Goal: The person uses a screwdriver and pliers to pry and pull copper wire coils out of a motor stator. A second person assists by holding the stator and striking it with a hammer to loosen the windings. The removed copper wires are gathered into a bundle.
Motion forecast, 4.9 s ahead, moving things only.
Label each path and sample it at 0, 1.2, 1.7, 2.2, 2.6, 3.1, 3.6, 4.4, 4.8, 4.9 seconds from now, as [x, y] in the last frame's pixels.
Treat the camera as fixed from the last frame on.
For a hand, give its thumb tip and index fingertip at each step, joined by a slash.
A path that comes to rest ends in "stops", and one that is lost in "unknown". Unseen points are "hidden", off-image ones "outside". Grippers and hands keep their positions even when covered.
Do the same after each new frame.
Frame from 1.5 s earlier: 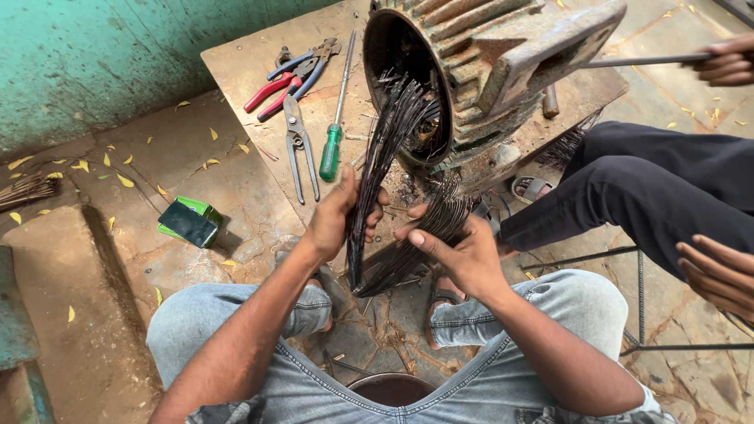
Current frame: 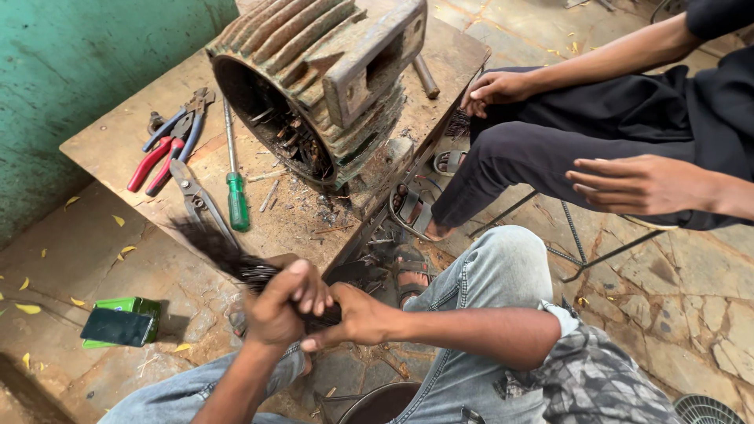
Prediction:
bundle of dark copper wire: [269, 278] [483, 67] [520, 3] hidden hidden hidden hidden hidden hidden hidden
green-handled screwdriver: [233, 168] [230, 167] [236, 189] [347, 301] [332, 304] [325, 309] [323, 302] [330, 285] [343, 277] [347, 273]
left hand: [298, 269]/[295, 297] [255, 206]/[222, 206] [264, 215]/[262, 228] [370, 344]/[366, 357] [353, 356]/[340, 357] [336, 375]/[309, 348] [338, 364]/[313, 337] [340, 337]/[321, 317] [353, 317]/[334, 305] [357, 316]/[342, 306]
right hand: [316, 347]/[324, 321] [470, 128]/[472, 126] [508, 103]/[545, 88] [316, 39]/[314, 39] [349, 29]/[349, 48] [348, 28]/[355, 52] [337, 32]/[338, 50] [365, 21]/[355, 54] [335, 25]/[332, 51] [338, 22]/[333, 50]

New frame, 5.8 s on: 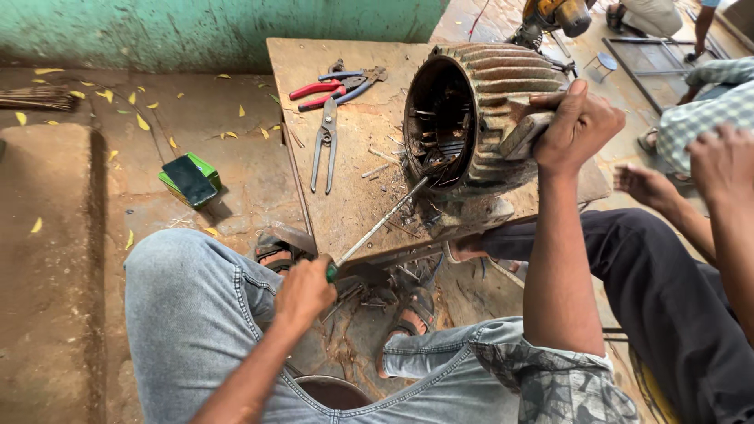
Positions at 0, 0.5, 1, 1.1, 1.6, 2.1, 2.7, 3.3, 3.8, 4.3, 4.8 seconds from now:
green-handled screwdriver: [357, 246] [340, 239] [354, 226] [349, 212] [329, 145] [288, 137] [347, 112] [355, 127] [362, 121] [361, 128] [380, 117]
finned motor stator housing: [483, 120] [485, 114] [487, 117] [490, 113] [492, 112] [484, 113] [515, 139] [494, 118] [504, 115] [493, 118] [489, 101]
left hand: [323, 284]/[325, 266] [302, 281]/[305, 257] [339, 263]/[332, 240] [319, 246]/[326, 218] [279, 150]/[305, 137] [267, 186]/[260, 160] [322, 169]/[337, 125] [337, 174]/[348, 138] [348, 166]/[355, 135] [347, 169]/[355, 145] [399, 174]/[410, 138]
right hand: [582, 79]/[540, 96] [587, 87]/[547, 104] [573, 85]/[541, 100] [571, 89]/[540, 105] [555, 90]/[537, 105] [594, 108]/[585, 115] [592, 155]/[596, 152] [494, 134]/[504, 134] [394, 163]/[402, 166] [372, 172]/[380, 177] [607, 97]/[598, 89]

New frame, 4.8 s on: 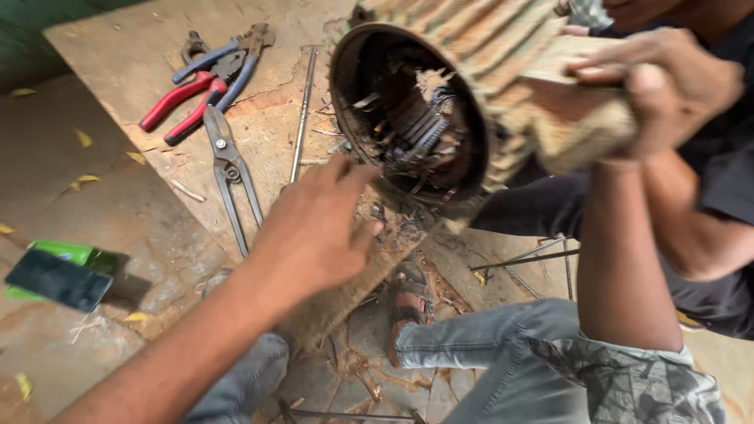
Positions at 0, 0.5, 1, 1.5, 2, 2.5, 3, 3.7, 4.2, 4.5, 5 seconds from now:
green-handled screwdriver: [296, 165] [296, 165] [296, 165] [296, 165] [296, 165] [296, 165] [296, 165] [296, 165] [291, 154] [321, 176] [367, 292]
finned motor stator housing: [454, 94] [423, 87] [429, 90] [422, 86] [425, 84] [468, 95] [454, 64] [450, 69] [448, 67] [455, 71] [445, 67]
left hand: [367, 231]/[362, 172] [372, 293]/[360, 268] [373, 301]/[366, 282] [371, 294]/[363, 280] [372, 290]/[364, 276] [384, 217]/[393, 143] [400, 190]/[410, 144] [345, 176]/[330, 145] [303, 188]/[279, 175] [335, 179]/[330, 194] [378, 348]/[366, 343]
right hand: [637, 74]/[606, 51] [538, 101]/[523, 87] [541, 99]/[518, 87] [534, 111]/[513, 101] [575, 102]/[545, 105] [574, 153]/[645, 92] [551, 103]/[565, 84] [548, 110]/[556, 84] [556, 107]/[564, 83] [563, 101]/[572, 80] [560, 87]/[585, 67]

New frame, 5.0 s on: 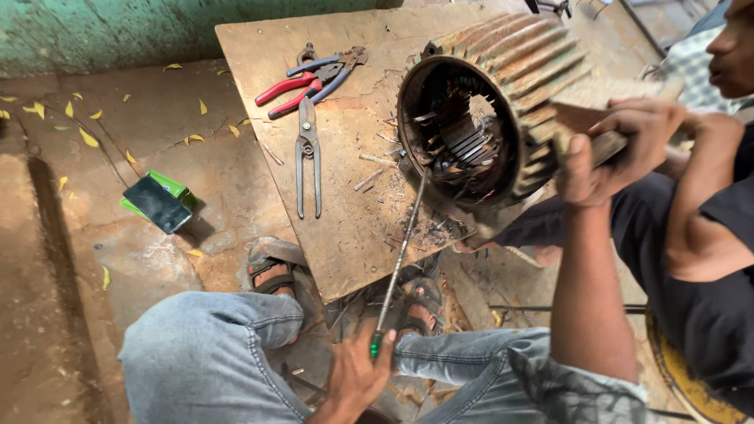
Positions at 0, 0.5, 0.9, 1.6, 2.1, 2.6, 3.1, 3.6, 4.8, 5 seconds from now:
green-handled screwdriver: [394, 280] [411, 276] [414, 271] [437, 261] [406, 270] [358, 232] [399, 273] [366, 155] [353, 171] [353, 171]
finned motor stator housing: [492, 112] [495, 113] [499, 112] [493, 103] [504, 112] [520, 121] [514, 121] [524, 112] [507, 105] [502, 100]
left hand: [391, 334]/[381, 330] [406, 317]/[393, 309] [412, 300]/[400, 305] [441, 280]/[437, 286] [398, 301]/[380, 309] [338, 261]/[325, 254] [420, 287]/[392, 289] [324, 173]/[343, 174] [488, 208]/[455, 159] [481, 199]/[460, 169]
right hand: [577, 139]/[604, 130] [607, 150]/[627, 140] [607, 146]/[626, 142] [594, 139]/[614, 136] [603, 137]/[618, 133] [615, 142]/[626, 136] [605, 140]/[619, 136] [578, 136]/[593, 135] [559, 120]/[584, 119] [559, 117]/[583, 115]

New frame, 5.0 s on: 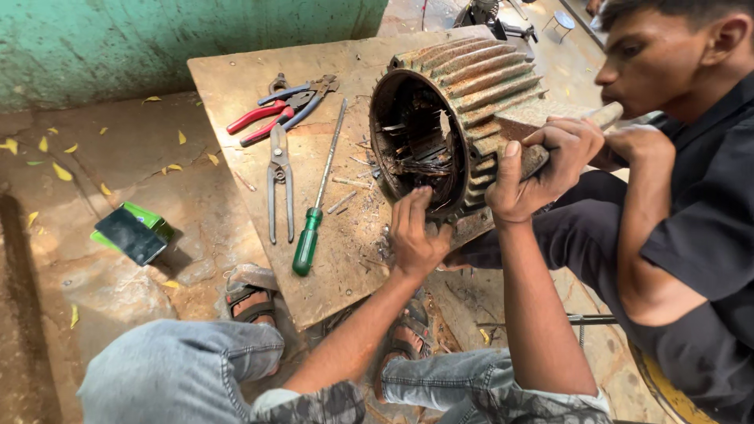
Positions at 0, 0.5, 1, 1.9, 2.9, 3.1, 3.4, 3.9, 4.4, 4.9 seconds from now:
finned motor stator housing: [454, 124] [462, 128] [466, 143] [471, 118] [468, 126] [470, 124] [469, 118] [474, 124] [471, 123] [466, 123]
brown scrap of insulation paper: hidden hidden hidden hidden [379, 205] [370, 274] [394, 340] [347, 363] stops
left hand: [449, 219]/[426, 189] [427, 240]/[413, 198] [327, 218]/[319, 212] [414, 182]/[392, 177] [393, 246]/[383, 255] [374, 279]/[359, 285] [385, 328]/[361, 309] [312, 229]/[295, 223] [313, 233]/[286, 227] [314, 245]/[291, 233]

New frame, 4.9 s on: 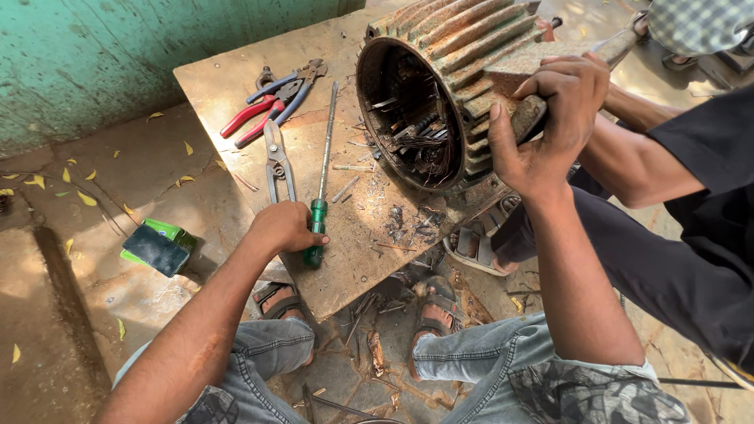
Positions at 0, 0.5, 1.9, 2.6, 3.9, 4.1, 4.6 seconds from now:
left hand: [324, 244]/[300, 236] [324, 244]/[300, 236] [324, 244]/[302, 240] [324, 244]/[302, 240] [320, 190]/[309, 182] [303, 180]/[293, 163] [358, 187]/[342, 185]
right hand: [496, 107]/[528, 96] [497, 109]/[529, 98] [506, 113]/[534, 102] stops

